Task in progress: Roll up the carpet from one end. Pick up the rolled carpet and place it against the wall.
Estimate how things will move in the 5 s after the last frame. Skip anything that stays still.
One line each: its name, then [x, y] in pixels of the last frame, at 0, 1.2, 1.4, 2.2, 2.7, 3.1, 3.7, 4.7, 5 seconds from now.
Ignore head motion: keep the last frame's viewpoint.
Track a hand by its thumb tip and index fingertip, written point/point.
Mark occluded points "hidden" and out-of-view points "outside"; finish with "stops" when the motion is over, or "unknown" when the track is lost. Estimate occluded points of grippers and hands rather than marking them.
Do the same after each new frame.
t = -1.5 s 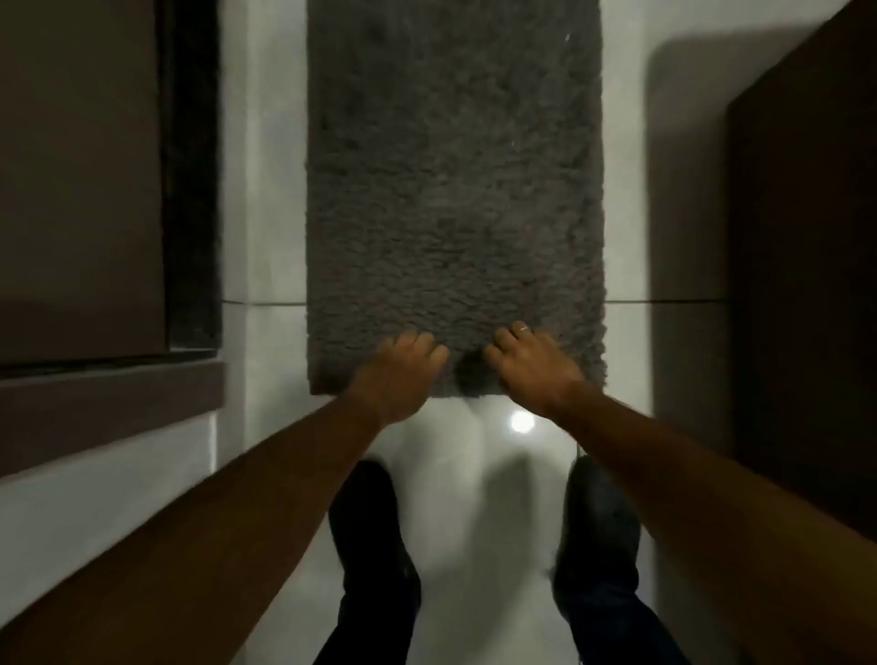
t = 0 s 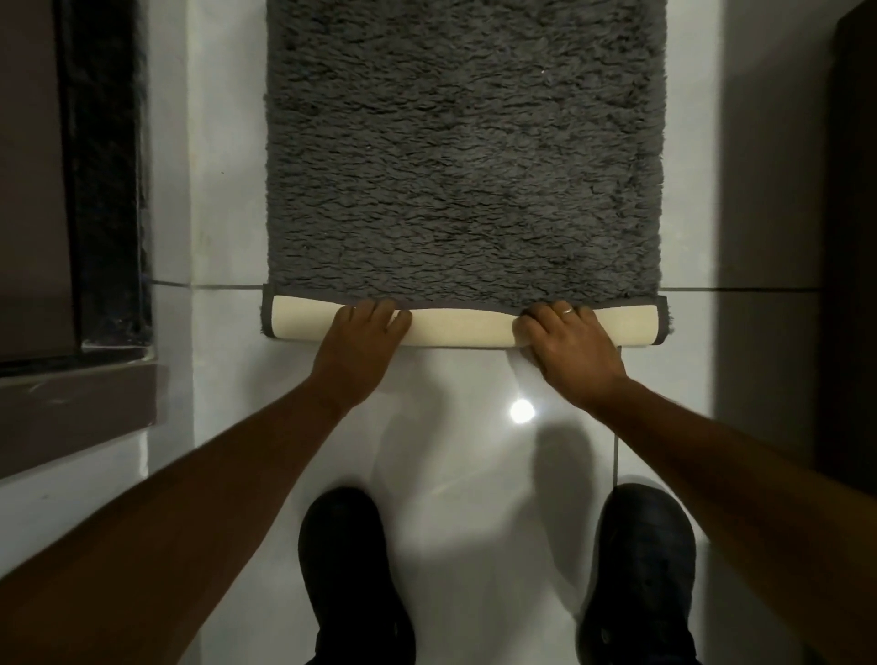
gray shaggy carpet with cream backing: [465, 178] [458, 152] [458, 141] [453, 181] [457, 149] [463, 307] [466, 270] [458, 339] [441, 324]
left hand: [378, 347]/[394, 317] [429, 326]/[403, 257] [418, 327]/[404, 252] [439, 388]/[423, 285] [430, 295]/[418, 209] [430, 425]/[428, 352] [424, 341]/[424, 269] [432, 377]/[423, 312] [429, 356]/[425, 286]
right hand: [540, 343]/[532, 323] [503, 302]/[530, 238] [496, 291]/[528, 256] [499, 353]/[527, 292] [504, 297]/[513, 207] [506, 431]/[503, 354] [501, 365]/[516, 278] [493, 341]/[477, 253] [451, 379]/[451, 280]

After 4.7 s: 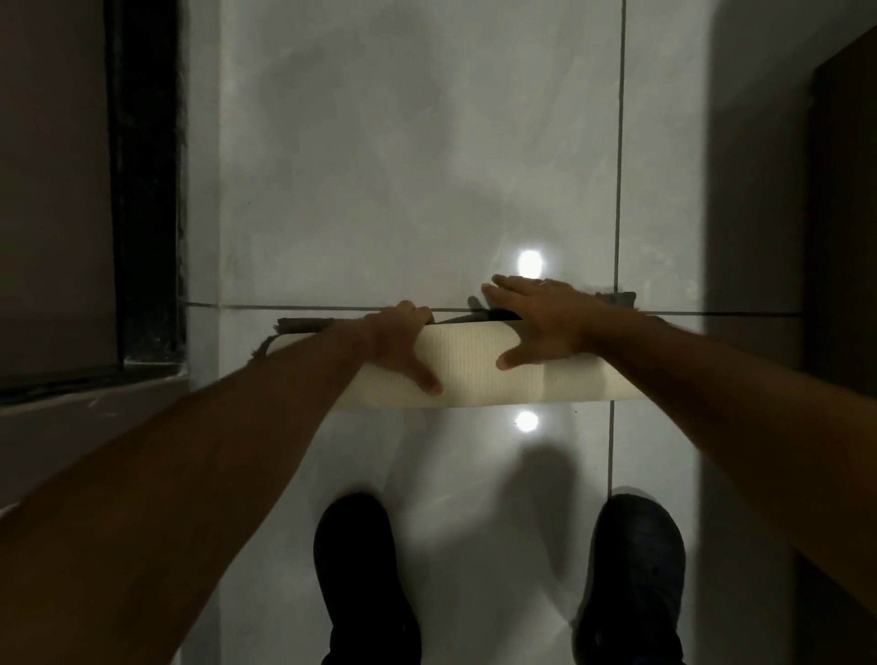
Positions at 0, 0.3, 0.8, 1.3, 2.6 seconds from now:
gray shaggy carpet with cream backing: [463, 359] [448, 348] outside hidden outside
left hand: [439, 395]/[431, 333] [437, 377]/[434, 313] unknown
right hand: [495, 363]/[481, 281] [457, 398]/[457, 308] outside unknown

